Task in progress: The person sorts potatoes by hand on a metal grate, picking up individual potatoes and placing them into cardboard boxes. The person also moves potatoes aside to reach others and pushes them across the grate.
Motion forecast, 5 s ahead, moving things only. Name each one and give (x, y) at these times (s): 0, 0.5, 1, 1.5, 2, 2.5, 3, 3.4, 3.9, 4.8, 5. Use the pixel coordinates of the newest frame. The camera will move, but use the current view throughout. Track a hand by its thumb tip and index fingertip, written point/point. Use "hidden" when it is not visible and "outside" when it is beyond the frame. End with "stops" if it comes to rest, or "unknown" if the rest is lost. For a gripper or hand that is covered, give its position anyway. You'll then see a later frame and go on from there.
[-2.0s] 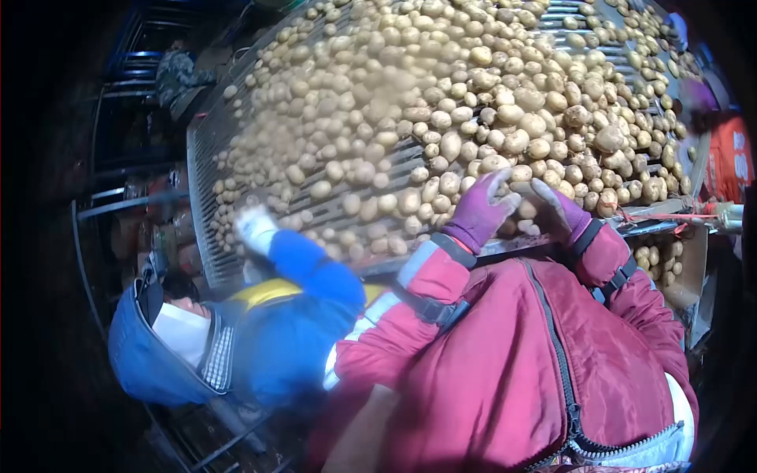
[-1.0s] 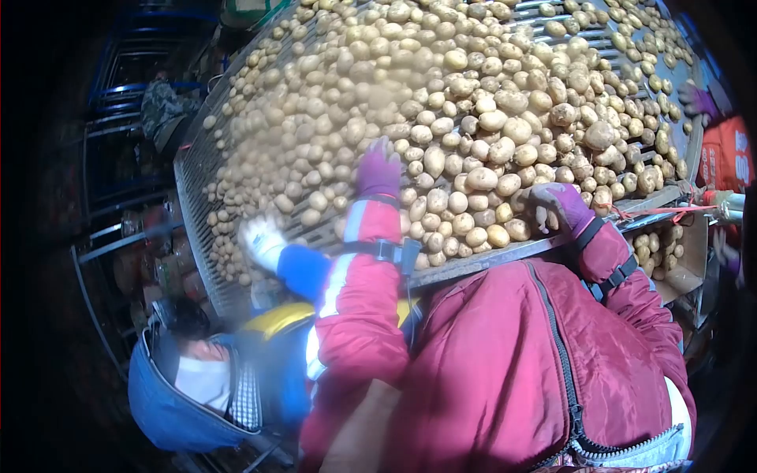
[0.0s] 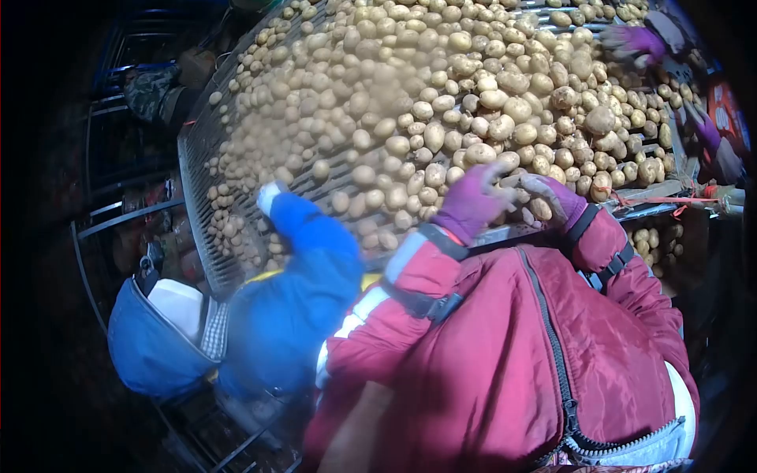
handful of brownish potatoes: (533, 209) (537, 212) (541, 206) (577, 229) (567, 222) (642, 298) (638, 446) hidden hidden hidden hidden
pale oval potato: hidden hidden hidden (437, 157) (529, 163) hidden hidden hidden hidden hidden hidden
left hand: (508, 193)/(500, 166) (418, 190)/(414, 176) (427, 168)/(424, 151) (445, 172)/(441, 145) (526, 175)/(533, 154) (636, 283)/(650, 263) (633, 286)/(638, 284) (630, 280)/(641, 274) (452, 113)/(437, 97) (384, 42)/(360, 26) (414, 42)/(399, 26)
right hand: (525, 176)/(509, 189) (537, 186)/(521, 196) (551, 176)/(523, 184) (594, 205)/(565, 202) (579, 196)/(556, 198) (659, 282)/(651, 276) (647, 455)/(644, 453) (685, 410)/(691, 390) (620, 238)/(609, 216) (594, 85)/(588, 79) (550, 76)/(542, 74)

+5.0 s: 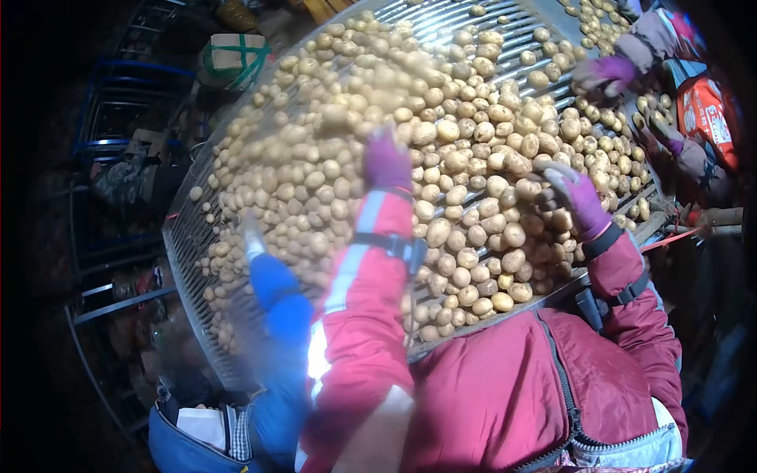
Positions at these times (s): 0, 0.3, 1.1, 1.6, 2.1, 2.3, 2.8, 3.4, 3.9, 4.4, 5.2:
round yellow potato with dark spots: hidden (515, 201) (546, 238) (561, 259) (601, 324) (612, 356) (638, 389) hidden hidden hidden hidden
pair of yellow potatoes: hidden hidden hidden (374, 125) (586, 238) (646, 292) hidden hidden hidden hidden hidden
left hand: (403, 140)/(385, 123) (482, 156)/(472, 126) (372, 136)/(370, 126) (379, 107)/(378, 102) (598, 208)/(602, 215) (664, 279)/(655, 277) (628, 284)/(637, 265) (609, 279)/(613, 267) (611, 306)/(616, 290) (618, 305)/(621, 290) (549, 347)/(549, 336)
right hand: (549, 173)/(538, 166) (515, 173)/(495, 179) (531, 230)/(522, 215) (558, 230)/(542, 231) (603, 321)/(597, 302) (612, 355)/(609, 335) (649, 390)/(647, 371) (664, 409)/(667, 402) (633, 366)/(623, 357) (631, 399)/(627, 395) (646, 382)/(644, 382)

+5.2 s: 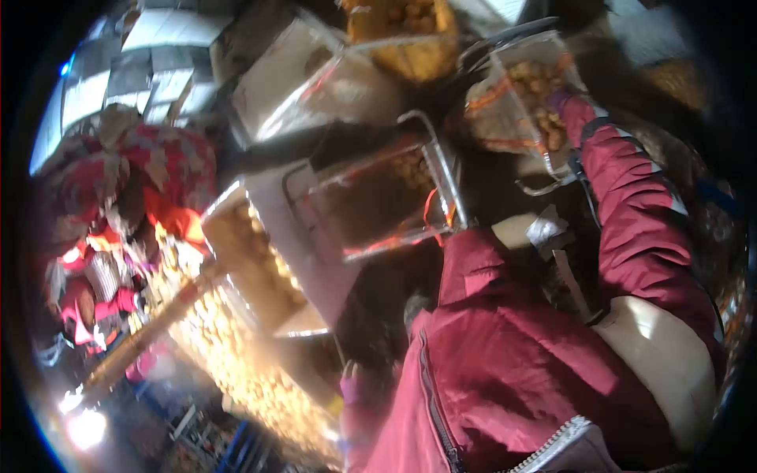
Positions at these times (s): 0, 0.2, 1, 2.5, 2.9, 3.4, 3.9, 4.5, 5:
oblong yellow potato: hidden hidden hidden hidden hidden (230, 358) (246, 378) hidden hidden
left hand: (358, 366)/(352, 358) (366, 368)/(361, 361) (360, 335)/(354, 325) (264, 388)/(249, 387) (248, 380)/(237, 379) (238, 375)/(230, 370) (234, 391)/(231, 379) (244, 363)/(236, 356) (265, 408)/(258, 406)
right hand: (538, 88)/(542, 86) (533, 93)/(536, 88) (481, 115)/(460, 72) (270, 393)/(275, 382) (245, 386)/(243, 377) (237, 368)/(235, 357) (232, 374)/(242, 373) (226, 379)/(233, 372) (233, 347)/(232, 337)

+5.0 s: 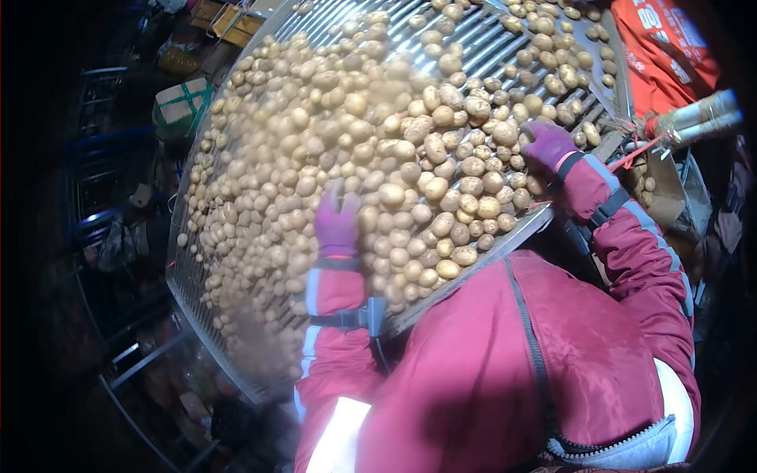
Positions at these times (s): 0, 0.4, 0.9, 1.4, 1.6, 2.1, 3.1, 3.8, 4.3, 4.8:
smooth yellow potato: hidden hidden hidden hidden hidden (333, 158) (368, 187) (549, 229) hidden hidden
small oval yellow potato: hidden hidden hidden hidden hidden hidden hidden hidden (405, 108) (460, 128)
left hand: (358, 198)/(350, 180) (440, 185)/(423, 158) (375, 107)/(355, 96) (315, 146)/(307, 135) (292, 137)/(281, 132) (319, 167)/(311, 155) (375, 187)/(358, 167) (549, 245)/(545, 201) (413, 107)/(394, 87) (461, 137)/(451, 108)
right hand: (525, 138)/(526, 129) (515, 119)/(520, 105) (492, 138)/(488, 130) (464, 158)/(457, 163) (461, 156)/(455, 162) (464, 163)/(459, 166) (466, 180)/(459, 187) (552, 204)/(530, 204) (602, 199)/(583, 192) (496, 124)/(469, 139)

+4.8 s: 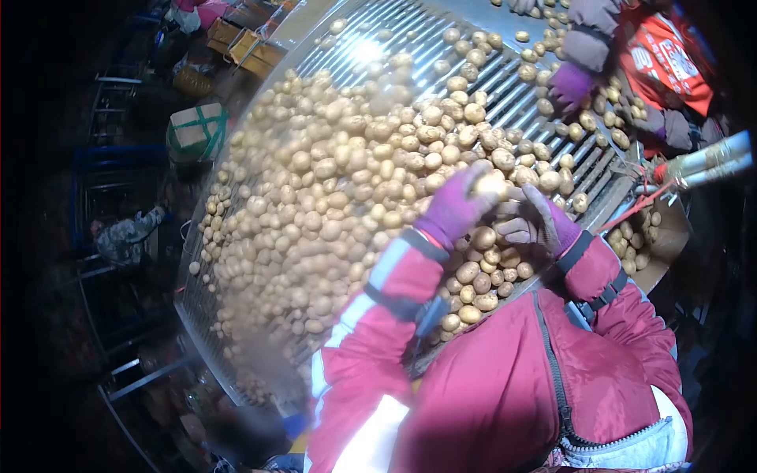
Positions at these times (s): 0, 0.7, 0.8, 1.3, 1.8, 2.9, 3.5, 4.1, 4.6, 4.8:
small oval yellow potato: (490, 187) (501, 218) (501, 216) (499, 214) (501, 216) (607, 267) hidden hidden hidden hidden
left hand: (492, 196)/(481, 166) (410, 145)/(392, 122) (369, 135)/(356, 122) (339, 162)/(321, 147) (317, 199)/(294, 192) (450, 231)/(437, 211) (352, 205)/(328, 197) (337, 173)/(306, 168) (264, 191)/(260, 185) (271, 194)/(265, 187)
right hand: (525, 186)/(499, 199) (487, 206)/(478, 212) (488, 194)/(477, 205) (481, 198)/(474, 208) (482, 192)/(475, 208) (597, 240)/(576, 233) (574, 235)/(562, 229) (512, 210)/(504, 208) (490, 211)/(485, 211) (487, 210)/(483, 211)

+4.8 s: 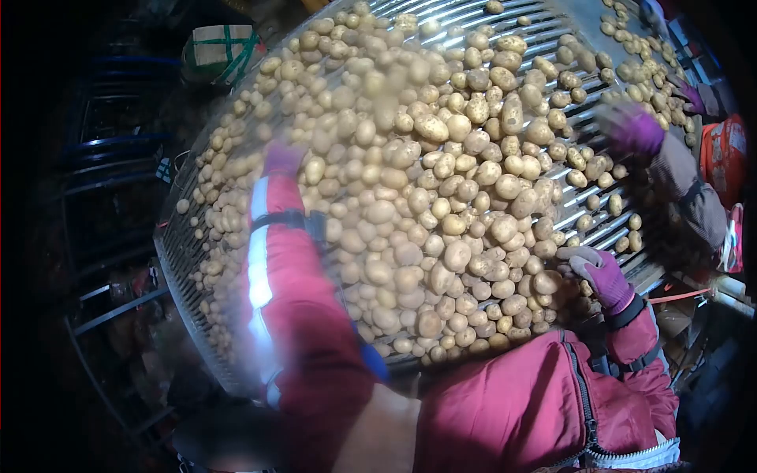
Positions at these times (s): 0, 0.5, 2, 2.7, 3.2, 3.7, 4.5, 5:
long pale potato: hidden hidden hidden hidden hidden hidden (638, 202) (639, 243)
left hand: (302, 145)/(295, 134) (384, 149)/(374, 131) (631, 310)/(627, 281) (579, 233)/(568, 196) (409, 223)/(378, 201) (508, 181)/(480, 151) (438, 230)/(413, 205) (526, 224)/(505, 192)
right hand: (575, 261)/(564, 255) (579, 274)/(563, 267) (592, 350)/(586, 341) (554, 322)/(545, 312) (620, 270)/(606, 250) (570, 301)/(554, 292) (639, 207)/(641, 191) (653, 233)/(641, 220)

